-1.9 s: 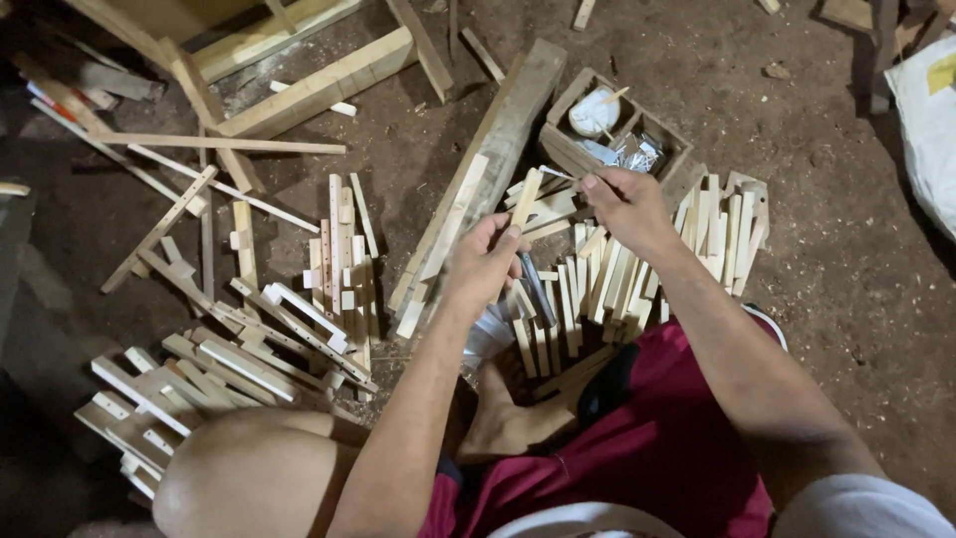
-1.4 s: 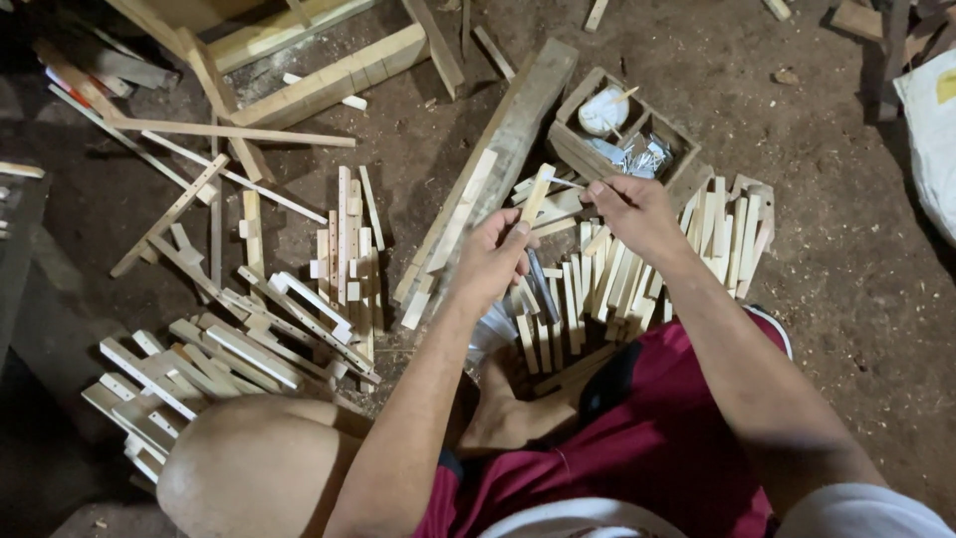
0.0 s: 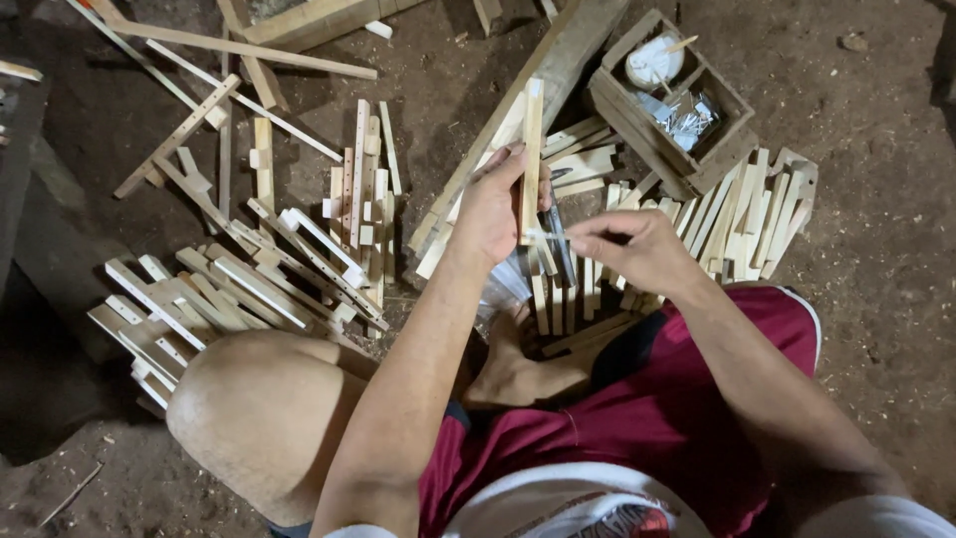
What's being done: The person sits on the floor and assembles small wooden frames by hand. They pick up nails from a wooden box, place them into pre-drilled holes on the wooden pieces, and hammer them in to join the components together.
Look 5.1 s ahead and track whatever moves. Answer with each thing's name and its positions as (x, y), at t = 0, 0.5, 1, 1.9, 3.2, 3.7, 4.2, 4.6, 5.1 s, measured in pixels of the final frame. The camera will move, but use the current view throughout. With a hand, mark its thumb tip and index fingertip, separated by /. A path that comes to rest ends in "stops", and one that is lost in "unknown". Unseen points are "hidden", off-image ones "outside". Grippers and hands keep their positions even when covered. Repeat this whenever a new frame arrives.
plain wooden strip: (532, 161) (532, 161) (531, 158) (456, 173) (474, 195) (475, 196) (475, 197) (481, 193) (482, 192)
wooden strip with spacer blocks: (466, 194) (466, 194) (466, 194) (473, 189) (459, 223) stops
thin glue applicator stick: (554, 236) (556, 229) (560, 241) (685, 78) stops
small nail: hidden hidden hidden hidden hidden hidden hidden (689, 112) (525, 170)
left hand: (524, 149)/(528, 157) (525, 149)/(528, 156) (523, 147)/(535, 148) (465, 184)/(455, 179) (495, 184)/(483, 175) (494, 188)/(483, 173) (498, 187)/(483, 175) (502, 183)/(490, 173) (508, 185)/(495, 165)
right hand: (571, 255)/(563, 240) (573, 255)/(572, 236) (571, 252)/(568, 236) (522, 143)/(499, 111) (684, 132)/(681, 125) (674, 129)/(684, 119) (686, 117)/(683, 107) (696, 125)/(693, 119) (540, 179)/(531, 161)

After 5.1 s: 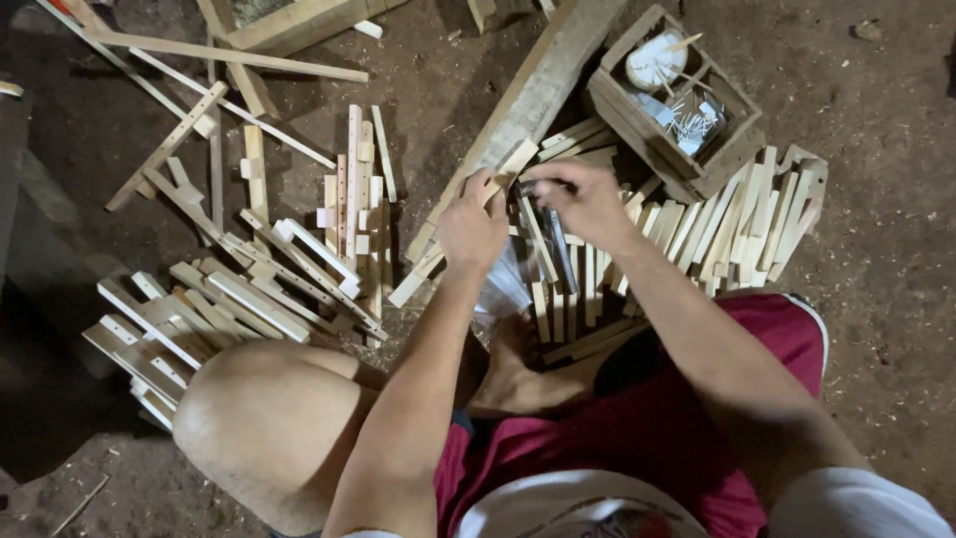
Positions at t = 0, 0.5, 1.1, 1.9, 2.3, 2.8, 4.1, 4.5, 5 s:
hammer: (560, 244) (560, 244) (572, 206) (542, 203) (534, 201) (552, 194) (563, 247) stops
small nail: (524, 184) (522, 168) (496, 180) (496, 177) hidden hidden hidden hidden hidden
right hand: (540, 193)/(530, 174) (526, 189)/(533, 172) (559, 234)/(569, 233) (550, 229)/(553, 248) (548, 228)/(544, 243) (553, 225)/(543, 233) (605, 207)/(603, 202) (681, 129)/(680, 124) (712, 119)/(711, 104)

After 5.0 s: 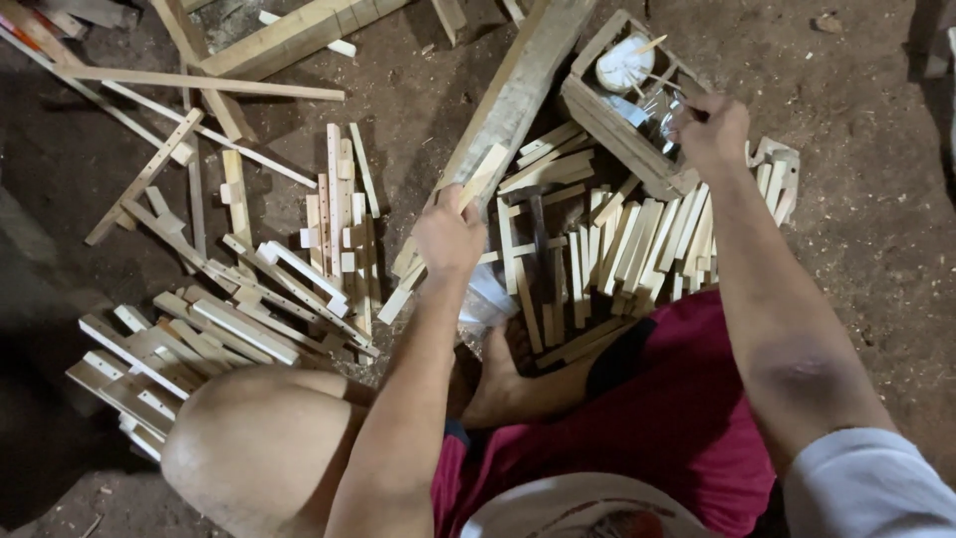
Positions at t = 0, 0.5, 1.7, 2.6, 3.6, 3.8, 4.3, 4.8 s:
hammer: (541, 247) (541, 247) (541, 247) (541, 247) (541, 247) (539, 234) (554, 209) (510, 222)
small nail: hidden (671, 128) (565, 200) (577, 199) (518, 215) (454, 195) (463, 193) hidden
left hand: (475, 203)/(464, 197) (485, 206)/(463, 185) (560, 202)/(558, 206) (582, 203)/(582, 203) (514, 216)/(518, 210) (457, 194)/(461, 188) (465, 196)/(467, 187) (471, 206)/(466, 191)
right hand: (681, 120)/(680, 105) (687, 119)/(682, 127) (584, 192)/(586, 174) (582, 169)/(578, 177) (539, 217)/(545, 201) (523, 245)/(543, 237) (551, 227)/(552, 239) (529, 243)/(517, 212)

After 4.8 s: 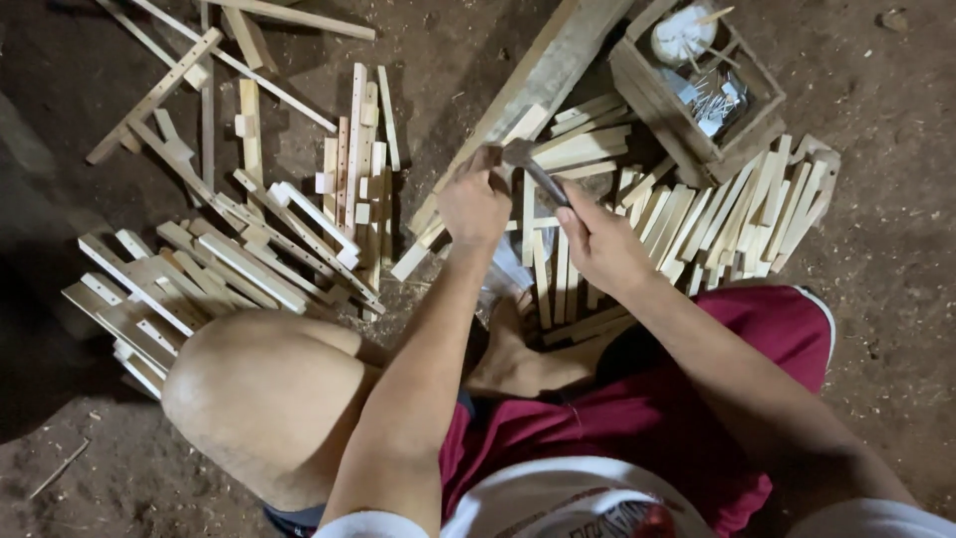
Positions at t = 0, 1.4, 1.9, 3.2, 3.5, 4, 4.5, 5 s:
plain wooden strip: (485, 169) (485, 167) (444, 175) (490, 162) stops
hammer: (547, 185) (590, 168) (578, 229) stops
small nail: hidden hidden hidden hidden hidden hidden (740, 84) (520, 141)
left hand: (500, 169)/(497, 152) (504, 174)/(484, 162) (440, 147)/(438, 181) (514, 154)/(507, 134) (512, 156)/(507, 133) (516, 155)/(508, 138) (515, 158)/(506, 138) (520, 150)/(517, 139)
right hand: (565, 210)/(556, 175) (596, 196)/(582, 206) (579, 171)/(577, 182) (716, 94)/(707, 85) (698, 99)/(718, 103) (721, 88)/(722, 87) (743, 87)/(734, 101) (528, 141)/(522, 151)

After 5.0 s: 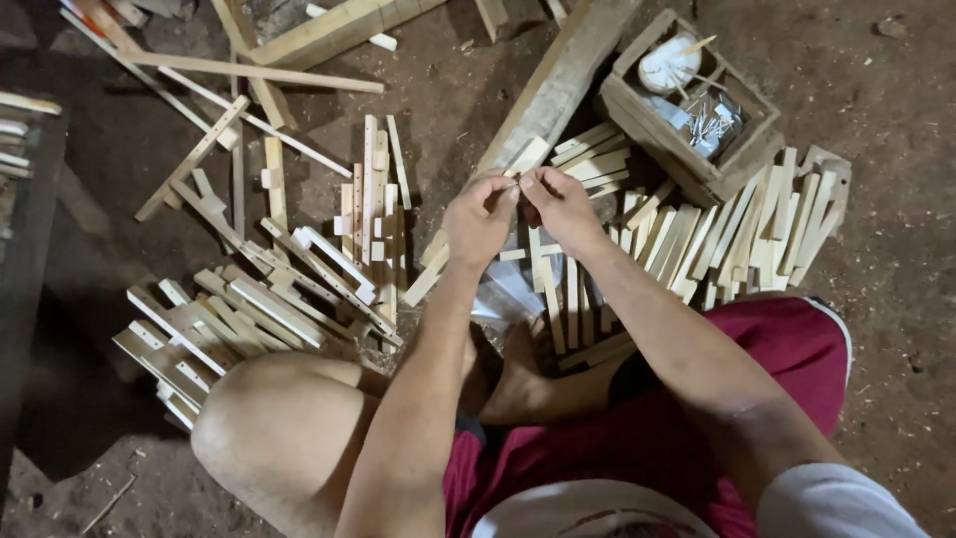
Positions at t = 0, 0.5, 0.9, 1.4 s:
hammer: (584, 262) (585, 238) (587, 192) (551, 195)
right hand: (524, 179)/(519, 189) (569, 262)/(589, 251) (578, 223)/(580, 212) (562, 230)/(558, 237)

